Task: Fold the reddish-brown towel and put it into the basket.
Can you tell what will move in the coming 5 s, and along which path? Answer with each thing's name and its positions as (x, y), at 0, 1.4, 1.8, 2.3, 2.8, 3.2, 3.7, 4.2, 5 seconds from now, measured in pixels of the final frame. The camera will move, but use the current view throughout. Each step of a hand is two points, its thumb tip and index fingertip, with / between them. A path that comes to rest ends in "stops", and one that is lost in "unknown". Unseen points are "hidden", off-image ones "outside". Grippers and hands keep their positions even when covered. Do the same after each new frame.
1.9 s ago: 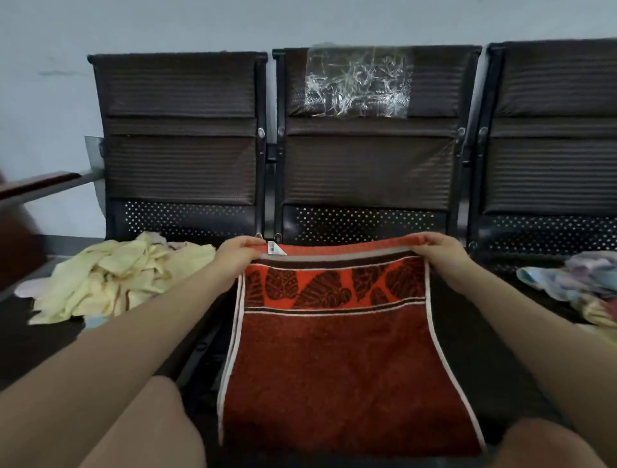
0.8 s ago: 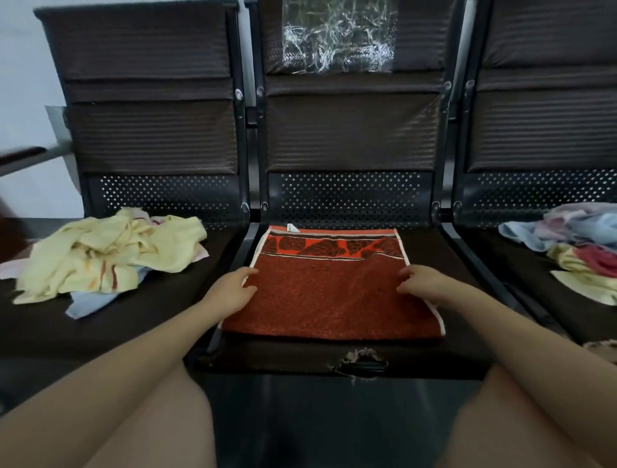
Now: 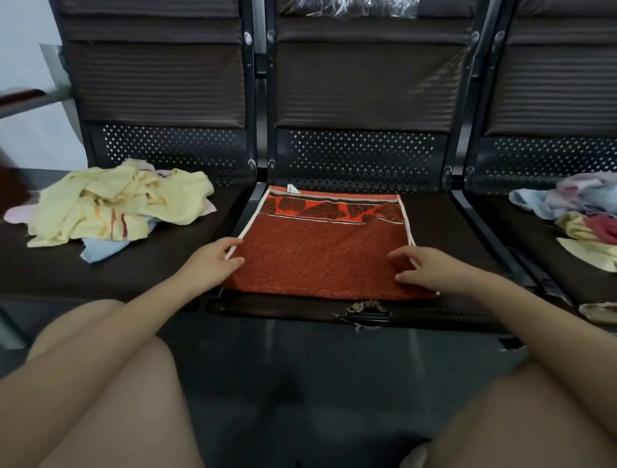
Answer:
reddish-brown towel: (328, 246) (331, 233) (338, 223) (338, 221) (338, 223) (336, 243) (334, 225) (332, 235) (321, 240)
left hand: (243, 257)/(244, 239) (292, 248)/(301, 235) (283, 239)/(292, 225) (264, 222)/(264, 205) (262, 210)/(264, 194) (251, 214)/(256, 197) (253, 188)/(253, 173) (269, 237)/(253, 217) (323, 257)/(328, 242)
right hand: (395, 277)/(387, 256) (349, 259)/(345, 243) (396, 229)/(389, 222) (412, 243)/(403, 229) (413, 224)/(398, 215) (416, 213)/(404, 208) (408, 184)/(405, 179) (396, 238)/(408, 221) (359, 218)/(354, 194)

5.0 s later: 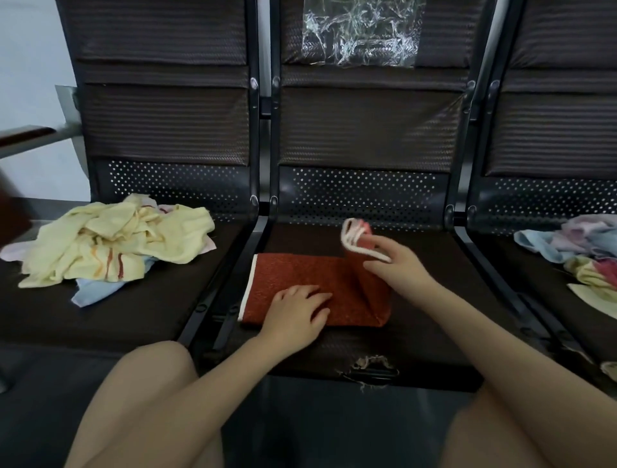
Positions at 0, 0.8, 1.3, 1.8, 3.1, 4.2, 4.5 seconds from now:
reddish-brown towel: (323, 286) (314, 288) (301, 285) (337, 291) (316, 299) outside outside
left hand: (325, 303)/(331, 286) (325, 293)/(317, 265) (298, 290)/(303, 277) (337, 308)/(343, 294) (302, 292)/(289, 272) outside outside
right hand: (363, 264)/(357, 238) (340, 284)/(359, 253) (329, 295)/(343, 262) (371, 262)/(361, 244) (318, 289)/(344, 266) outside/(20, 281) outside

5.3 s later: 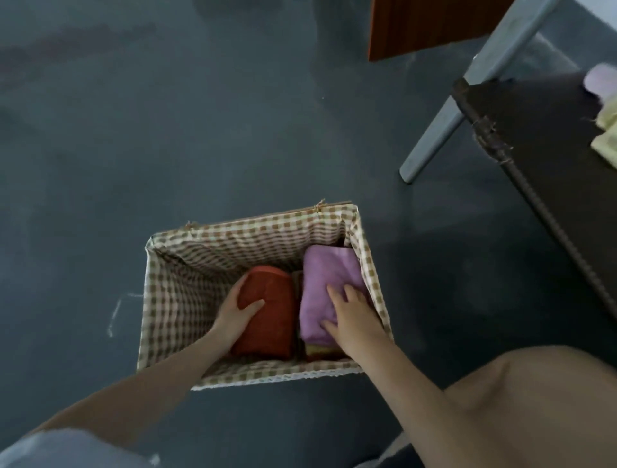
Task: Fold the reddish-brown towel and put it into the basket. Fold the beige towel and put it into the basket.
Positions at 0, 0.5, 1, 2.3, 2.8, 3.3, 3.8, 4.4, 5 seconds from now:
reddish-brown towel: (267, 314) (274, 307) (273, 315) (292, 328) hidden hidden hidden hidden hidden
left hand: (264, 302)/(249, 274) (267, 298)/(254, 279) (268, 313)/(256, 287) outside outside outside outside unknown
right hand: (323, 316)/(331, 281) (320, 307)/(324, 273) (318, 309)/(324, 276) outside outside outside unknown

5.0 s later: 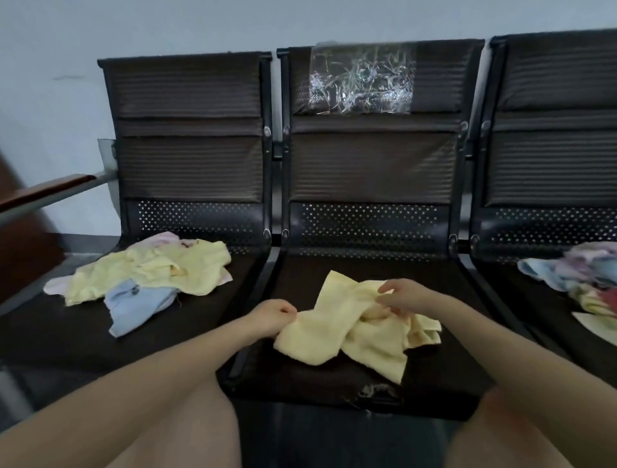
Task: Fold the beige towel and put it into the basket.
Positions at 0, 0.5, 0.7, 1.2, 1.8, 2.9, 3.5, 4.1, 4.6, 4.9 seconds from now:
beige towel with red and orange stripes: (355, 323) (358, 325) (357, 326) (351, 332) (356, 333) (342, 310) (345, 303) (339, 303) (342, 292) (344, 294)
left hand: (299, 314)/(301, 315) (326, 316)/(324, 297) (321, 311)/(323, 298) (305, 310)/(306, 306) (334, 285)/(326, 282) (292, 238)/(293, 240) (290, 286)/(270, 280) (300, 320)/(298, 286) (289, 259)/(296, 244) (289, 265)/(276, 258)
right hand: (374, 299)/(377, 292) (389, 291)/(388, 281) (393, 304)/(398, 285) (391, 299)/(392, 290) (392, 301)/(388, 292) (407, 231)/(403, 231) (366, 300)/(380, 310) (336, 326)/(340, 302) (385, 268)/(371, 254) (404, 271)/(417, 259)

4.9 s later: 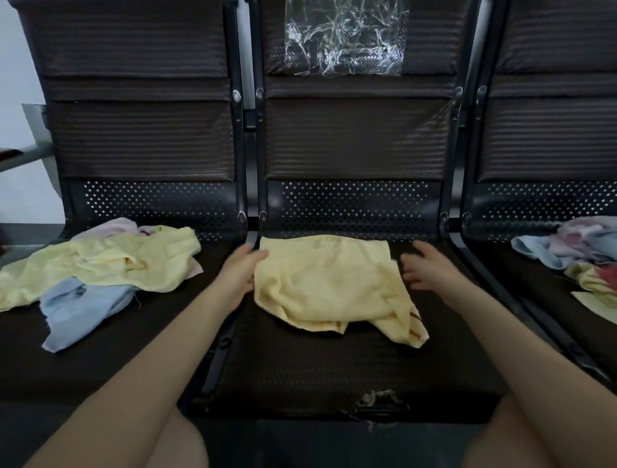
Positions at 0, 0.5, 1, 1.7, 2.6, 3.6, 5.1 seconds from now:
beige towel with red and orange stripes: (335, 285) (334, 285) (338, 271) (328, 281) (334, 300) (340, 328) (335, 325)
left hand: (269, 254)/(253, 245) (289, 298)/(268, 275) (258, 234)/(258, 215) (280, 300)/(257, 274) (279, 301)/(263, 272) (271, 290)/(263, 263) (345, 389)/(356, 374)
right hand: (401, 255)/(413, 241) (384, 315)/(388, 285) (404, 253)/(390, 245) (401, 293)/(394, 268) (401, 295)/(405, 275) (407, 306)/(410, 286) (373, 360)/(360, 352)

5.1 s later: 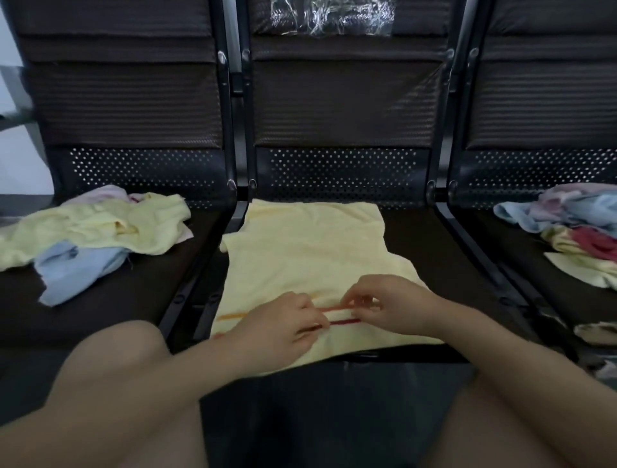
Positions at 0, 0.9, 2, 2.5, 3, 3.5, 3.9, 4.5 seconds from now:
beige towel with red and orange stripes: (316, 278) (313, 276) (305, 258) (314, 256) (309, 256) (308, 259) (308, 259) (311, 254)
left hand: (323, 332)/(334, 321) (308, 325)/(322, 318) (305, 285)/(315, 280) (249, 264)/(267, 257) (272, 287)/(281, 274) (254, 247)/(266, 246) (246, 270)/(257, 261) (240, 220)/(247, 215)
right hand: (350, 309)/(339, 303) (344, 331)/(334, 315) (339, 279)/(327, 270) (381, 271)/(375, 260) (359, 271)/(357, 262) (362, 272)/(353, 263) (363, 272)/(353, 263) (377, 223)/(367, 215)

